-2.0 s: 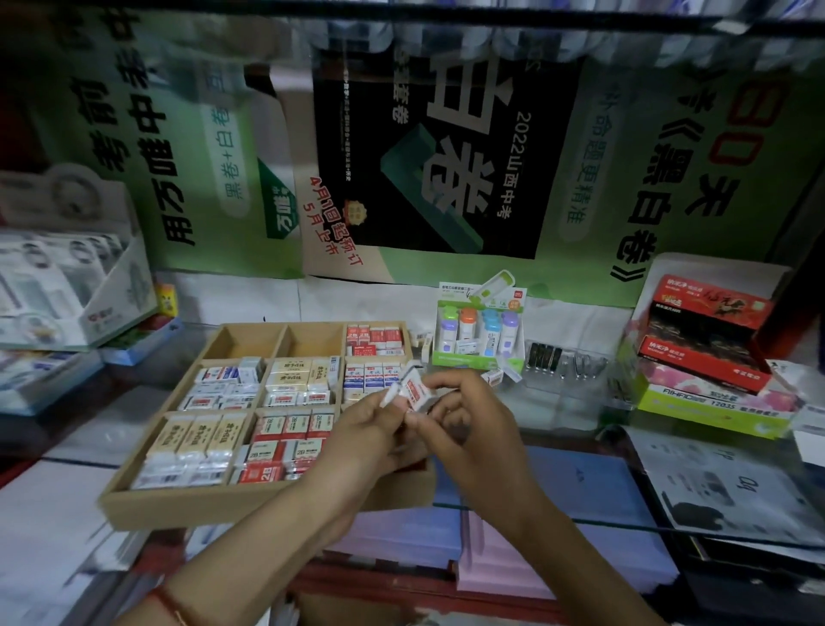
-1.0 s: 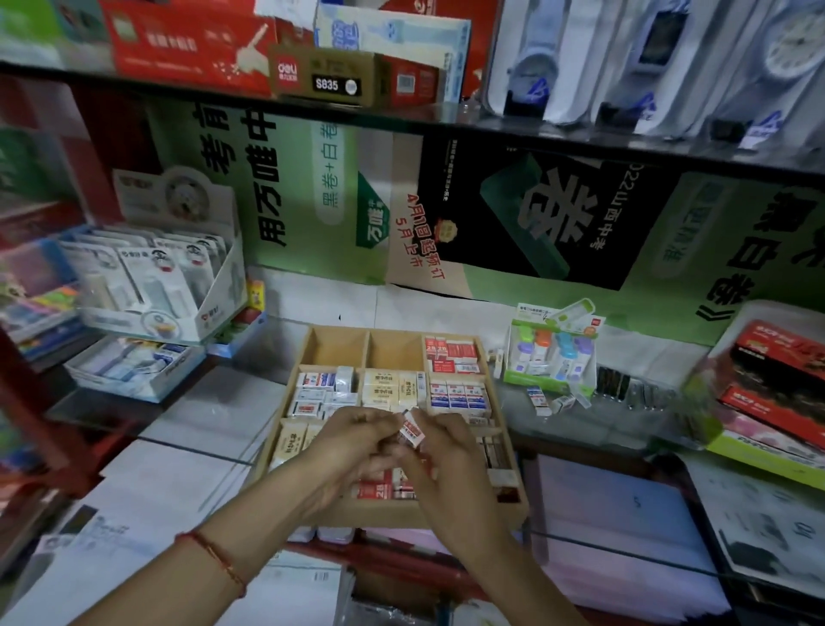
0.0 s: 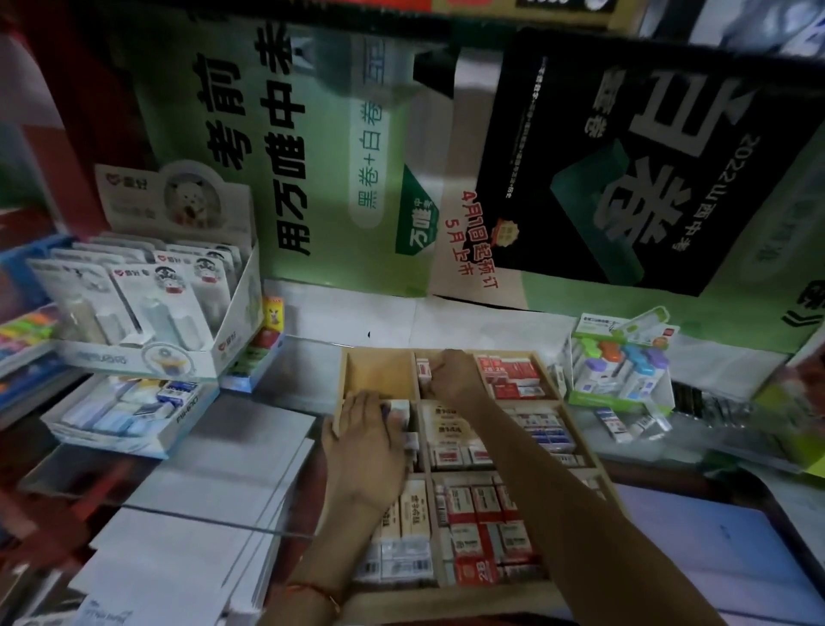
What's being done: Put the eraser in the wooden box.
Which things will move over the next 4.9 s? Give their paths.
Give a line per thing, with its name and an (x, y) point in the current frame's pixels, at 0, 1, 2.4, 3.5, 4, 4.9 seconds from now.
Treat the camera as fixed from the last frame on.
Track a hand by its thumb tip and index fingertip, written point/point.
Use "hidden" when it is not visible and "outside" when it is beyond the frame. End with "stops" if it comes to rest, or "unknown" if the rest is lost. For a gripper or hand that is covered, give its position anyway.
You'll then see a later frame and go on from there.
small white eraser with red label: hidden hidden (520, 495) (303, 442) (306, 448) (468, 379)
white and blue eraser: (612, 425) (606, 425) (539, 512) (362, 413) (364, 420) (370, 413)
left hand: (389, 402)/(374, 380) (555, 490)/(591, 488) (520, 497)/(523, 498) (305, 445)/(310, 453) (310, 450)/(314, 455) (409, 423)/(417, 420)
right hand: (434, 381)/(433, 380) (613, 437)/(630, 431) (576, 501)/(580, 494) (374, 390)/(361, 394) (360, 412)/(356, 397) (475, 374)/(464, 366)

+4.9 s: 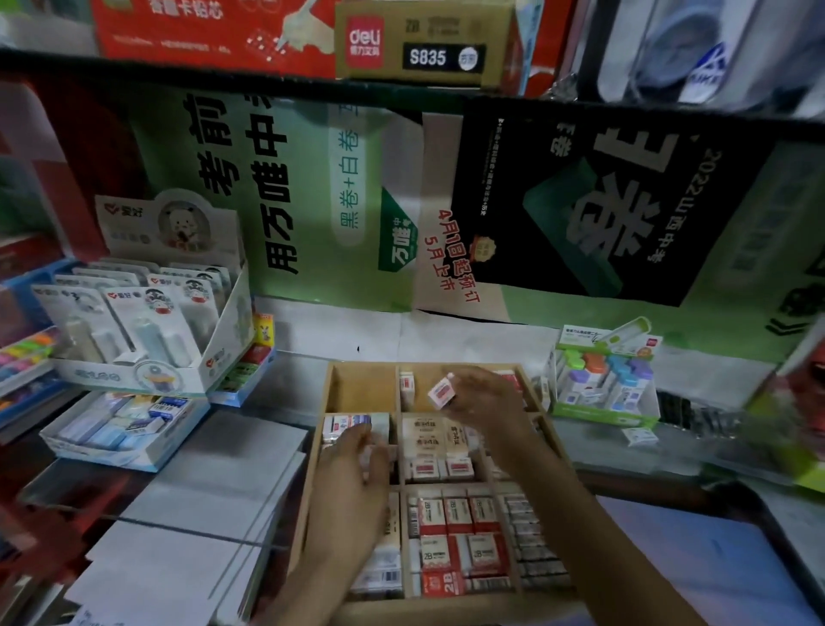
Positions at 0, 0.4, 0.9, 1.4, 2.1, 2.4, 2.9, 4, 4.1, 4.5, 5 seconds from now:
small white eraser with red label: (442, 391) (423, 387) (424, 388) (424, 388) (424, 388) (424, 388) (424, 388) hidden hidden hidden hidden
small white eraser: (639, 436) (639, 436) (639, 436) (639, 436) (633, 443) (629, 446) (459, 376) (422, 384) stops
left hand: (380, 435)/(389, 432) (376, 453)/(379, 431) (370, 457)/(376, 438) (504, 485)/(514, 458) (456, 502)/(455, 488) (444, 495)/(439, 486) (428, 464)/(422, 441) (417, 454)/(408, 441) (438, 446)/(441, 429) (588, 400)/(593, 390) (602, 388)/(596, 392)
right hand: (449, 386)/(440, 378) (435, 375)/(430, 375) (439, 382)/(428, 367) (624, 457)/(650, 439) (630, 467)/(628, 445) (628, 456)/(642, 474) (458, 374)/(460, 369) (643, 444)/(633, 424) (648, 438)/(638, 420) (629, 412)/(632, 396) (660, 408)/(663, 393)

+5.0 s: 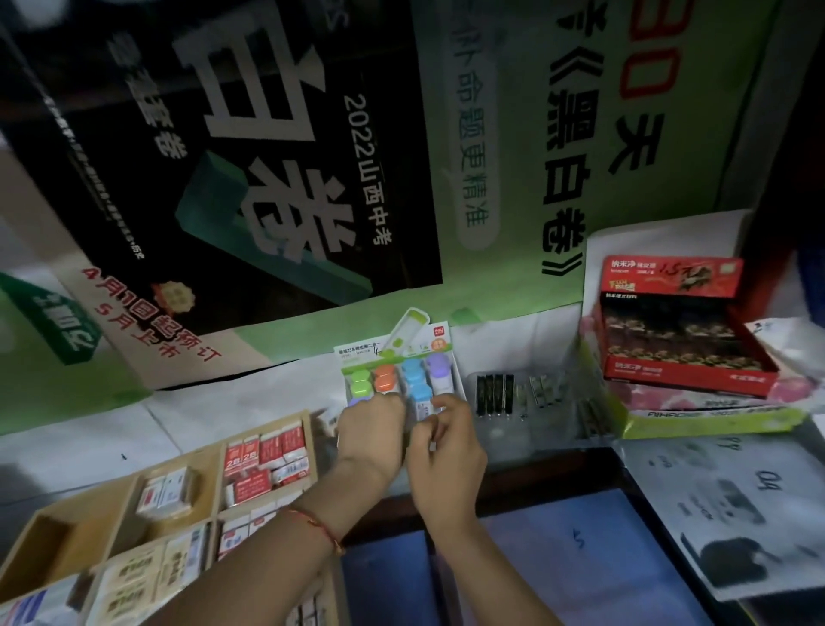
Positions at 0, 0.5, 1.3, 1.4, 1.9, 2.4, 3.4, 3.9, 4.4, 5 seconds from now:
white sleeved eraser: hidden (169, 543) (189, 504) (191, 500) (199, 484) stops
left hand: (389, 409)/(393, 411) (160, 547)/(93, 619) (143, 510)/(165, 485) (143, 514)/(161, 482) (145, 516)/(168, 489) (287, 452)/(295, 411) (363, 465)/(356, 411) (356, 493)/(343, 414) (393, 549)/(369, 515) (210, 589)/(250, 566)
right hand: (431, 420)/(431, 399) (375, 431)/(360, 422) (182, 480)/(186, 464) (185, 473)/(187, 470) (192, 434)/(199, 447) (410, 439)/(409, 443) (415, 440)/(411, 449) (411, 450)/(406, 428) (394, 464)/(382, 468) (389, 517)/(393, 517)

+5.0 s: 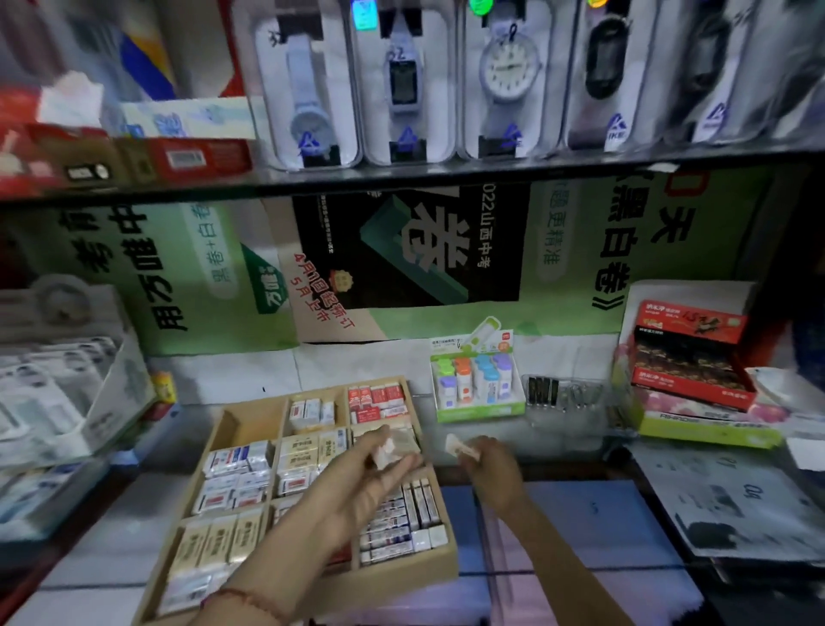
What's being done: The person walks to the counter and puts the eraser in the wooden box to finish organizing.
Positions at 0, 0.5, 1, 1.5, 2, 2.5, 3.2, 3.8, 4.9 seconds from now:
small beige eraser: (462, 448) (404, 431) (311, 419) (304, 428) stops
beige eraser with black lettering: (397, 445) (303, 476) (198, 473) (189, 473) (263, 447) (320, 397) hidden hidden hidden
white wrapped eraser: hidden (271, 512) (165, 513) (158, 510) (231, 488) (221, 498) (194, 499) (207, 487) (328, 406)
left hand: (396, 433)/(406, 435) (290, 498)/(308, 475) (181, 492)/(206, 480) (176, 487)/(198, 478) (247, 464)/(263, 450) (241, 500)/(253, 474) (204, 504)/(232, 476) (191, 457)/(233, 459) (222, 483)/(238, 474)
right hand: (464, 451)/(465, 454) (417, 429)/(410, 425) (316, 410)/(324, 406) (325, 386)/(322, 389) (266, 457)/(264, 431) (322, 392)/(324, 386) (303, 420)/(317, 413) (240, 425)/(229, 424) (329, 412)/(328, 393)

